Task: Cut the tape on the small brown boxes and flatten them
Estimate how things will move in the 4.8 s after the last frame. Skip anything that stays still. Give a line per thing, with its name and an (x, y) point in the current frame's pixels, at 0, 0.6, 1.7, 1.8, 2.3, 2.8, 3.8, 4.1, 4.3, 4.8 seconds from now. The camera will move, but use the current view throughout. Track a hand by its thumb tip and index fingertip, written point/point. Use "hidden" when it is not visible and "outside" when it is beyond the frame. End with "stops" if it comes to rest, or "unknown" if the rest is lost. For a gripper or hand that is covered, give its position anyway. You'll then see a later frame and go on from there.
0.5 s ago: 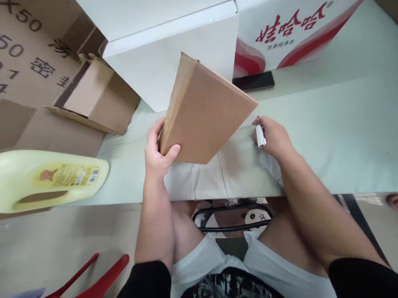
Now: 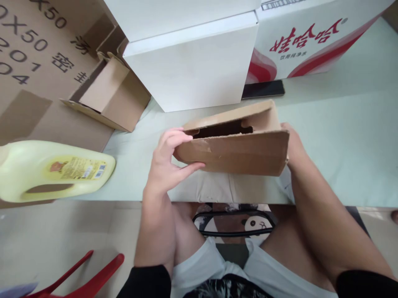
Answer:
small brown cardboard box: (233, 142) (230, 151) (207, 137) (206, 133) (214, 136) (224, 126) (202, 109) (194, 104) (198, 102) (203, 101)
white utility knife: hidden hidden hidden (248, 155) hidden hidden (257, 147) (256, 141) (264, 130) (239, 138)
left hand: (206, 166)/(193, 140) (185, 152)/(193, 158) (172, 146)/(165, 123) (158, 137)/(154, 123) (148, 131)/(147, 123) (190, 144)/(192, 133) (166, 130)/(178, 127) (160, 134)/(174, 129) (166, 138)/(180, 134) (181, 142)/(188, 135)

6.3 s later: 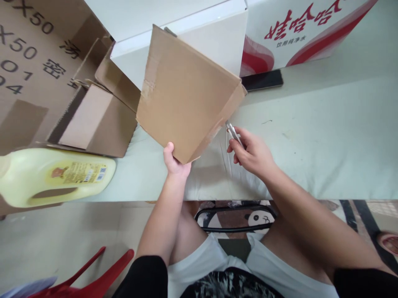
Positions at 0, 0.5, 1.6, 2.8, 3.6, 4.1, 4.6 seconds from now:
small brown cardboard box: (188, 94) (184, 101) (192, 105) (187, 109) (184, 125) (229, 127) (228, 133)
white utility knife: (234, 134) (217, 150) (218, 148) (216, 177) (268, 143) stops
left hand: (170, 141)/(178, 131) (162, 142)/(174, 129) (170, 142)/(182, 132) (160, 143)/(172, 128) (140, 148)/(149, 140) (167, 146)/(176, 127) (183, 133)/(181, 129)
right hand: (228, 141)/(225, 138) (216, 154)/(212, 150) (216, 154)/(214, 150) (217, 175)/(226, 181) (245, 132)/(244, 119) (261, 122)/(257, 108) (256, 123)/(250, 112)

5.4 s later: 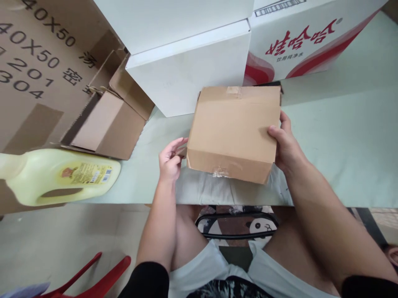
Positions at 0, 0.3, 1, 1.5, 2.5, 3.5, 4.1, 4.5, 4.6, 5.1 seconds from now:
small brown cardboard box: (234, 132) (225, 148) (215, 156) (204, 149) (207, 143) hidden hidden hidden hidden (358, 46)
left hand: (184, 154)/(182, 140) (174, 149)/(187, 145) (165, 151)/(177, 138) (168, 150)/(180, 139) (170, 155)/(168, 140) (185, 143)/(185, 146) (184, 140)/(185, 148) (157, 140)/(157, 145) (142, 139)/(138, 138) (132, 137)/(95, 124)
right hand: (263, 127)/(274, 108) (250, 141)/(255, 114) (249, 139)/(257, 116) (232, 159)/(231, 131) (249, 147)/(249, 132) unknown

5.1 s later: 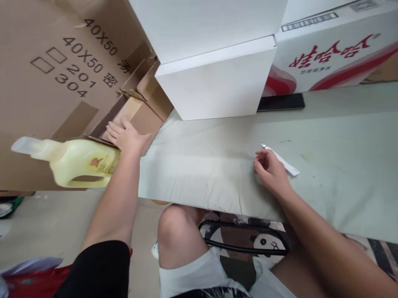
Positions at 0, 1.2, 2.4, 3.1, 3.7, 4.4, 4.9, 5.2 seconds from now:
small brown cardboard box: (129, 123) (232, 141) (245, 148) (244, 149) (249, 149) (247, 149) (247, 145) (213, 117)
left hand: (153, 135)/(124, 120) (222, 154)/(226, 150) (196, 143)/(195, 135) (212, 160)/(206, 129) (206, 151)/(223, 146) (218, 154)/(212, 130) (224, 169)/(221, 138) (189, 132)/(199, 132)
right hand: (254, 162)/(256, 156) (295, 148)/(299, 124) (285, 145)/(315, 125) (292, 153)/(287, 143) (285, 159)/(286, 120) (274, 154)/(277, 128) (296, 144)/(285, 121) (284, 144)/(285, 123)

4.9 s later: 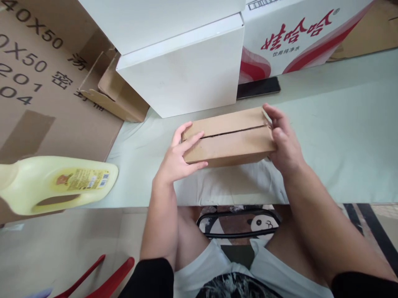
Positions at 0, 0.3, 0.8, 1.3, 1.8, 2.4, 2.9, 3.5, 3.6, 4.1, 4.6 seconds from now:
white utility knife: (262, 143) (262, 143) (265, 139) (267, 135) (269, 131) (301, 160) (276, 164) (321, 155) (332, 140) (260, 143) (248, 147)
small brown cardboard box: (228, 137) (191, 112) (220, 128) (221, 143) (221, 143) (241, 156) (238, 156) (239, 154) (234, 155) (220, 141) (208, 128)
left hand: (208, 165)/(201, 133) (166, 131)/(178, 130) (196, 150)/(194, 134) (210, 153)/(206, 129) (213, 154)/(209, 130) (236, 166)/(231, 140) (235, 167)/(229, 140) (228, 162)/(225, 136) (223, 161)/(227, 137) unknown
right hand: (273, 129)/(261, 107) (263, 131)/(262, 109) (239, 151)/(235, 125) (248, 137)/(238, 131) (268, 128)/(266, 119) (255, 143)/(250, 137) (247, 153)/(239, 149) (279, 152)/(271, 153) (301, 132)/(296, 127) (261, 142)/(251, 132) (250, 138)/(242, 135)

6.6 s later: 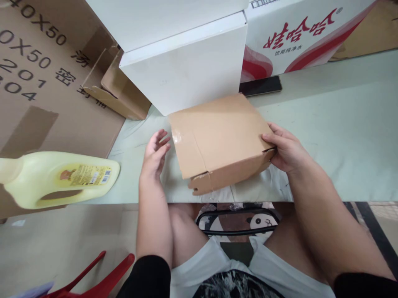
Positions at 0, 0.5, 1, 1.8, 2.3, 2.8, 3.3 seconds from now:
small brown cardboard box: (221, 142) (214, 156) (211, 150) (200, 140) (223, 117) outside outside
right hand: (257, 134)/(253, 126) (249, 143)/(241, 132) (244, 140)/(246, 132) (243, 143)/(241, 135) (248, 151)/(245, 146) outside (387, 34)/(392, 37)

